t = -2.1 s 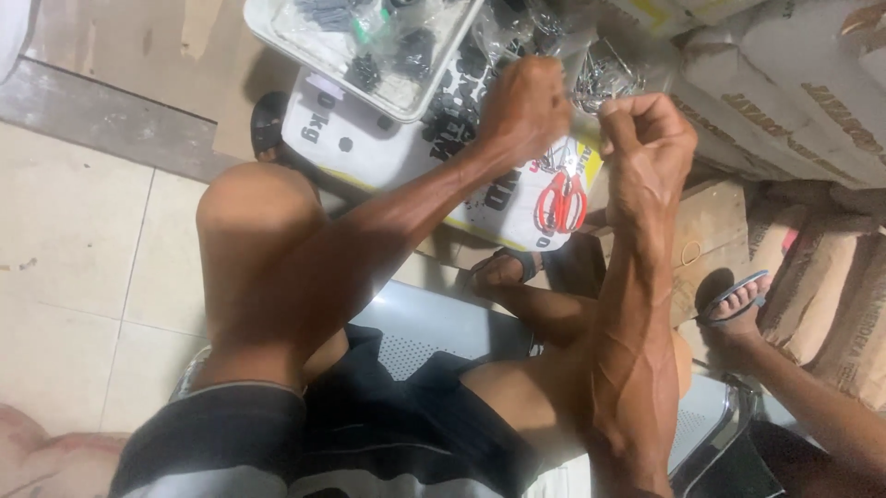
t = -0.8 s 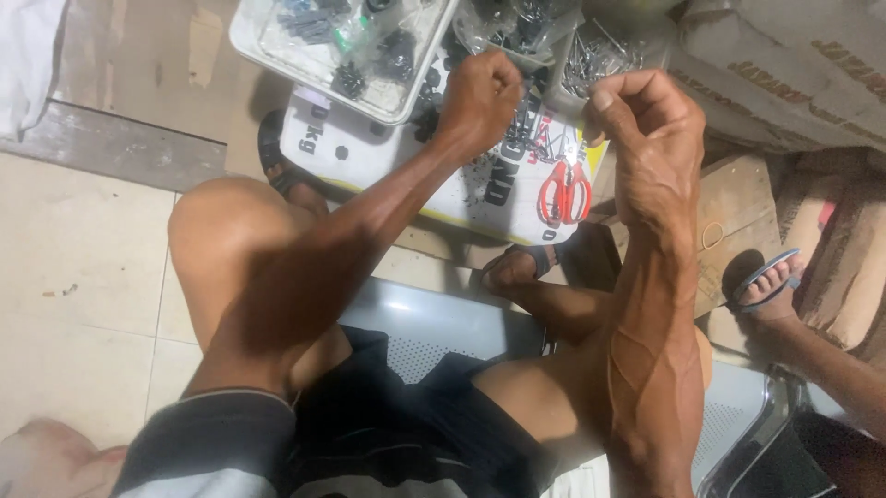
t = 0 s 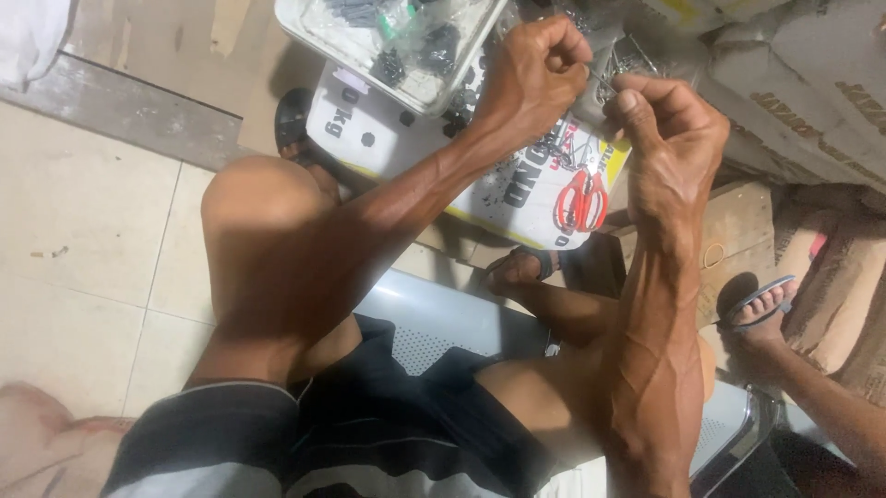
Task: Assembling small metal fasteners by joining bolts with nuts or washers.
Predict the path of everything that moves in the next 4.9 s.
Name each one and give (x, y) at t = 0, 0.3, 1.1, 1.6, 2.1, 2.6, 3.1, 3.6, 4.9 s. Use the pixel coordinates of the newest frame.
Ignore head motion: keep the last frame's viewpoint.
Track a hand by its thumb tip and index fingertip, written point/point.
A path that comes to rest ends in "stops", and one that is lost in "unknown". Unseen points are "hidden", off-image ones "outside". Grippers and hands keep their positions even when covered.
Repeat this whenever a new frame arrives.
silver metal bolt: (609, 86) (638, 85) (600, 98) hidden hidden hidden hidden hidden hidden
silver metal bolt: hidden hidden hidden hidden (599, 105) (594, 101) (573, 126) hidden hidden
left hand: (579, 71)/(585, 68) (607, 92)/(626, 97) (589, 98)/(585, 113) (566, 99)/(566, 85) (568, 91)/(572, 117) (572, 93)/(572, 114) (568, 86)/(564, 88) (558, 81)/(556, 86) (602, 84)/(596, 95)
right hand: (622, 89)/(616, 87) (626, 84)/(647, 74) (629, 97)/(625, 94) (577, 143)/(579, 117) (616, 105)/(620, 97) (603, 105)/(598, 103) (582, 141)/(582, 132) (589, 170)/(577, 166) (616, 97)/(621, 88)

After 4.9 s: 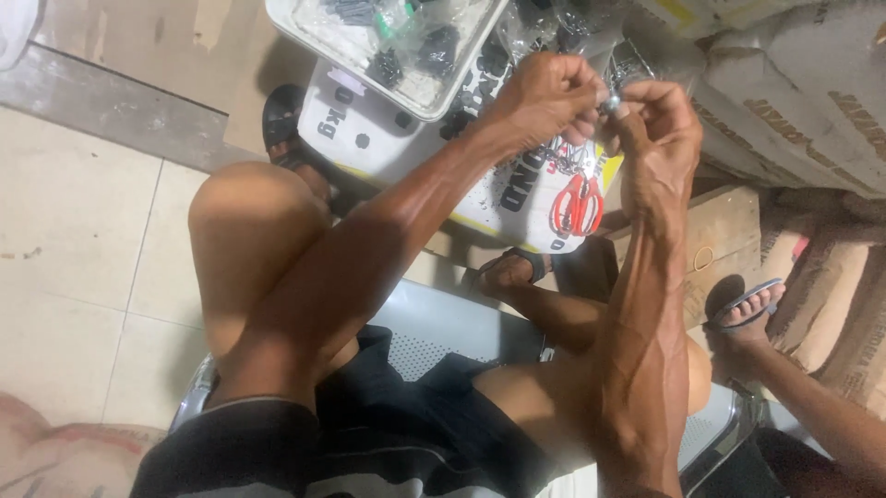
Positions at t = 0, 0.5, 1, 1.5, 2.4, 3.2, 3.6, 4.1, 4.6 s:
silver metal bolt: hidden hidden hidden hidden (612, 112) (622, 107) (580, 130) hidden hidden
left hand: (605, 91)/(599, 102) (583, 95)/(591, 99) (515, 83)/(522, 91) (530, 100)/(539, 118) (576, 107)/(582, 122) (617, 100)/(604, 96) (558, 92)/(569, 96) (546, 79)/(554, 95) (547, 86)/(552, 90)
right hand: (621, 105)/(626, 96) (602, 116)/(603, 114) (583, 136)/(571, 127) (574, 162)/(568, 166) (621, 119)/(628, 109) (622, 102)/(628, 102) (583, 136)/(579, 130) (581, 161)/(573, 130) (556, 142)/(554, 139)

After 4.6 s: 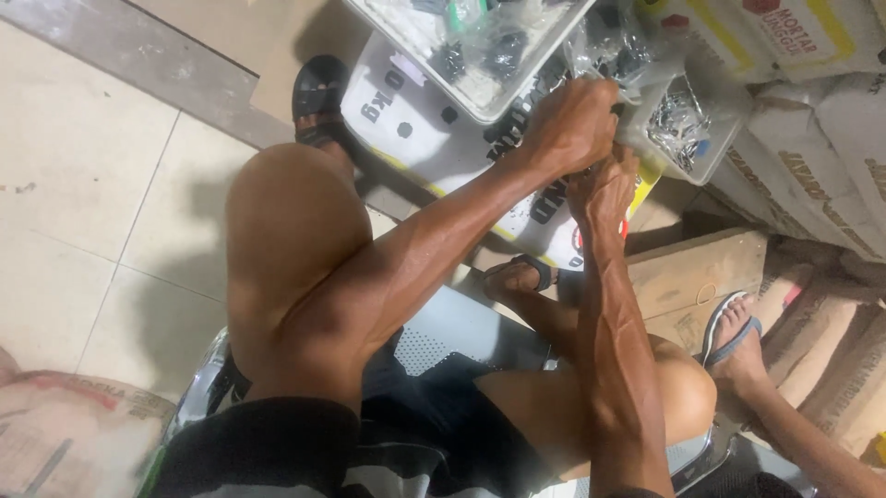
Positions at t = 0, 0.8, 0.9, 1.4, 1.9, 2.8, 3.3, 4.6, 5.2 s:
silver metal bolt: hidden (743, 171) (726, 166) (667, 165) (667, 161) hidden hidden hidden hidden
left hand: (606, 107)/(609, 112) (691, 145)/(681, 162) (679, 138)/(663, 165) (632, 136)/(646, 159) (667, 117)/(657, 140) (653, 100)/(661, 130) (636, 126)/(639, 145) (685, 129)/(685, 144) (586, 113)/(589, 126)
right hand: (597, 162)/(596, 159) (762, 181)/(768, 173) (756, 189)/(755, 173) (674, 171)/(682, 171) (673, 175)/(672, 167) (595, 179)/(601, 192) (599, 141)/(601, 160) (714, 159)/(711, 165) (649, 175)/(649, 182)

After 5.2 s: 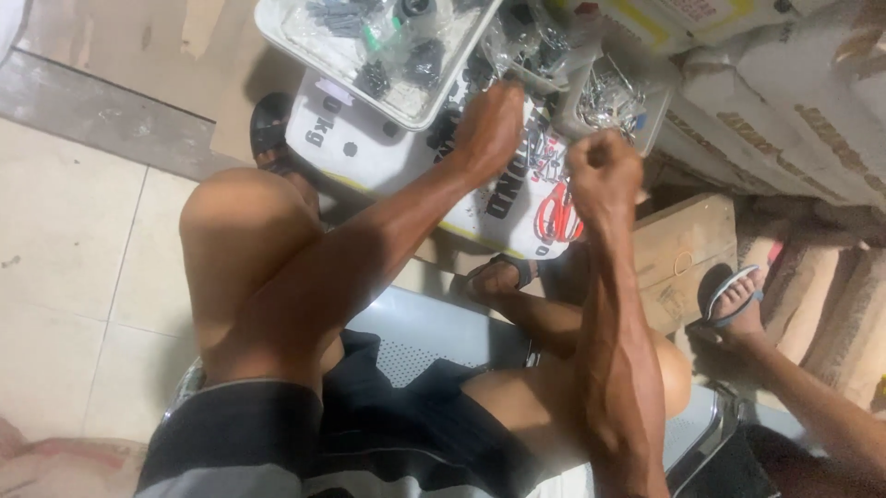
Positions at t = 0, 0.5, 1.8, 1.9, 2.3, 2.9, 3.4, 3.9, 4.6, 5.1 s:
silver metal bolt: hidden hidden (604, 136) (594, 139) (605, 121) (573, 170) hidden hidden hidden hidden
silver metal bolt: hidden hidden hidden hidden hidden hidden hidden hidden (624, 117) (575, 137)
left hand: (516, 103)/(521, 114) (587, 75)/(587, 98) (570, 110)/(571, 141) (568, 122)/(567, 148) (606, 95)/(594, 66) (529, 83)/(535, 90) (572, 83)/(574, 120) (561, 93)/(563, 122) (574, 109)/(578, 137) (544, 127)/(557, 150)
right hand: (579, 150)/(578, 156) (531, 156)/(540, 164) (625, 145)/(620, 142) (607, 143)/(608, 146) (617, 121)/(614, 118) (571, 171)/(578, 173) (544, 169)/(552, 173) (519, 148)/(525, 154) (635, 117)/(640, 114) (581, 141)/(582, 149)

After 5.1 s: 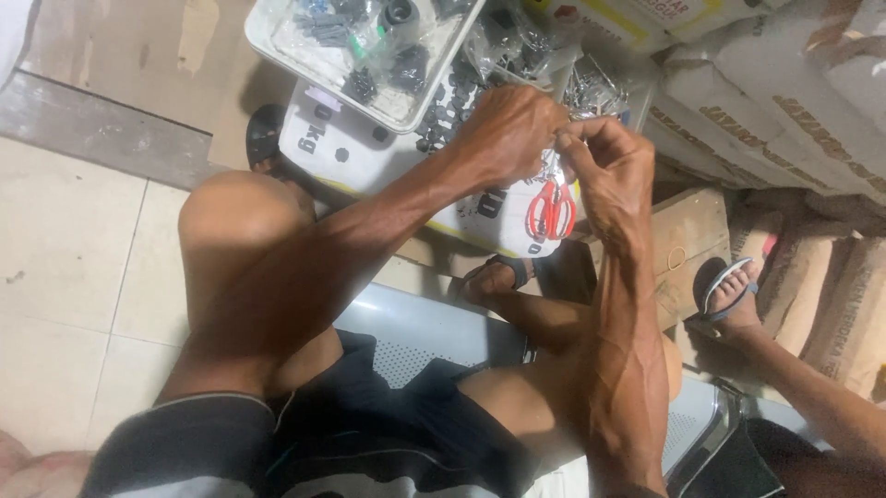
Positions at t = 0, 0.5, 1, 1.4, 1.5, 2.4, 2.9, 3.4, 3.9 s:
silver metal bolt: (559, 133) (580, 114) (550, 161) hidden hidden hidden hidden hidden hidden
left hand: (530, 125)/(543, 147) (570, 95)/(574, 112) (526, 93)/(523, 110) (570, 30)/(562, 66) (551, 11)/(546, 46) (548, 77)/(546, 96) (513, 93)/(515, 120) (521, 77)/(535, 64) (528, 66)/(528, 68)
right hand: (564, 135)/(565, 143) (575, 114)/(587, 109) (551, 164)/(555, 160) (535, 164)/(527, 166) (534, 157)/(533, 160) (488, 118)/(481, 125) (529, 110)/(524, 121) (535, 164)/(519, 162) (550, 119)/(556, 104)

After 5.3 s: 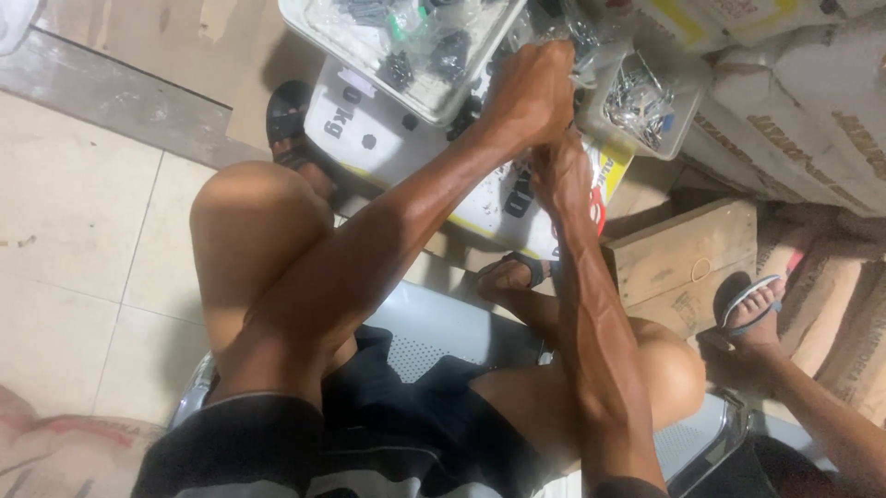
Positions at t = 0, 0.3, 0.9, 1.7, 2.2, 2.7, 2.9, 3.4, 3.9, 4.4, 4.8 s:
silver metal bolt: hidden hidden hidden (593, 115) (605, 114) (564, 125) (566, 125) (575, 157) hidden hidden hidden
silver metal bolt: hidden hidden hidden hidden hidden hidden hidden hidden hidden (595, 143) (680, 174)
small black washer: hidden hidden hidden (587, 87) (601, 110) hidden hidden hidden hidden hidden hidden
left hand: (550, 82)/(562, 85) (537, 113)/(545, 117) (511, 126)/(513, 103) (585, 87)/(586, 79) (592, 107)/(602, 109) (561, 118)/(560, 128) (562, 118)/(561, 124) (493, 136)/(509, 127) (506, 117)/(495, 115) (542, 125)/(556, 129) (633, 106)/(630, 103)
right hand: (550, 146)/(541, 155) (570, 158)/(561, 146) (562, 160)/(556, 164) (611, 134)/(606, 120) (605, 118)/(614, 118) (558, 130)/(568, 124) (556, 130)/(568, 110) (574, 159)/(565, 155) (561, 169)/(557, 175) (602, 152)/(609, 152) (683, 184)/(694, 181)

